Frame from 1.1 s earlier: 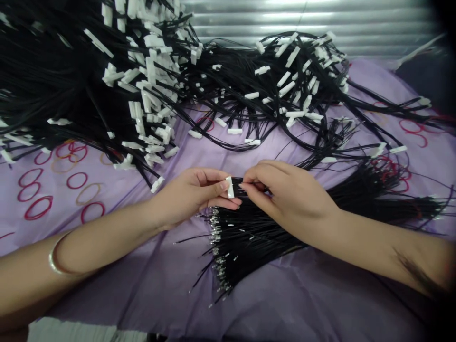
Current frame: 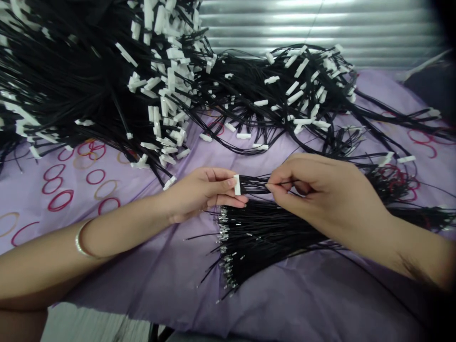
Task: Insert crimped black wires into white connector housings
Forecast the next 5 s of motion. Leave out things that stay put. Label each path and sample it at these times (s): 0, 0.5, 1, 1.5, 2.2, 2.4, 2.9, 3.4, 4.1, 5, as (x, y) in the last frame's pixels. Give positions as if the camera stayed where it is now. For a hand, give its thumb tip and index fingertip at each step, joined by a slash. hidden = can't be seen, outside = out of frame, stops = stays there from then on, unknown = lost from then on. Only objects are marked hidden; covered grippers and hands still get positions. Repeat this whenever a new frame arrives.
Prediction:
crimped black wire: hidden hidden hidden (260, 208) (258, 218) (256, 220) (262, 193) (258, 193) (253, 187) (253, 188)
right hand: (274, 187)/(275, 194) (265, 189)/(262, 190) (252, 224)/(249, 228) (265, 209)/(260, 214) (257, 221)/(258, 226) (259, 222)/(262, 229) (271, 197)/(272, 208) (268, 195)/(266, 205) (258, 188)/(257, 196) (259, 191)/(257, 195)

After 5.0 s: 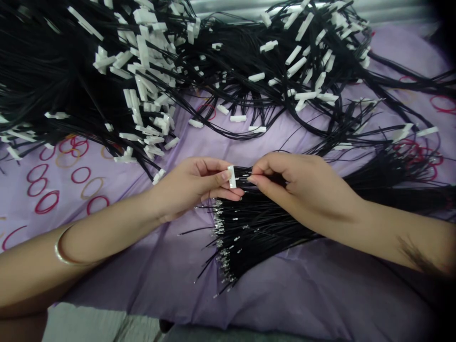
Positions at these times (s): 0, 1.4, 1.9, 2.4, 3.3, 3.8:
crimped black wire: (249, 177) (249, 186) (247, 185) (247, 184) (240, 188) hidden
right hand: (255, 179)/(253, 184) (262, 186)/(245, 187) (262, 181)/(263, 180) (260, 184)/(262, 197) (248, 196)/(248, 201) (253, 225)/(250, 229)

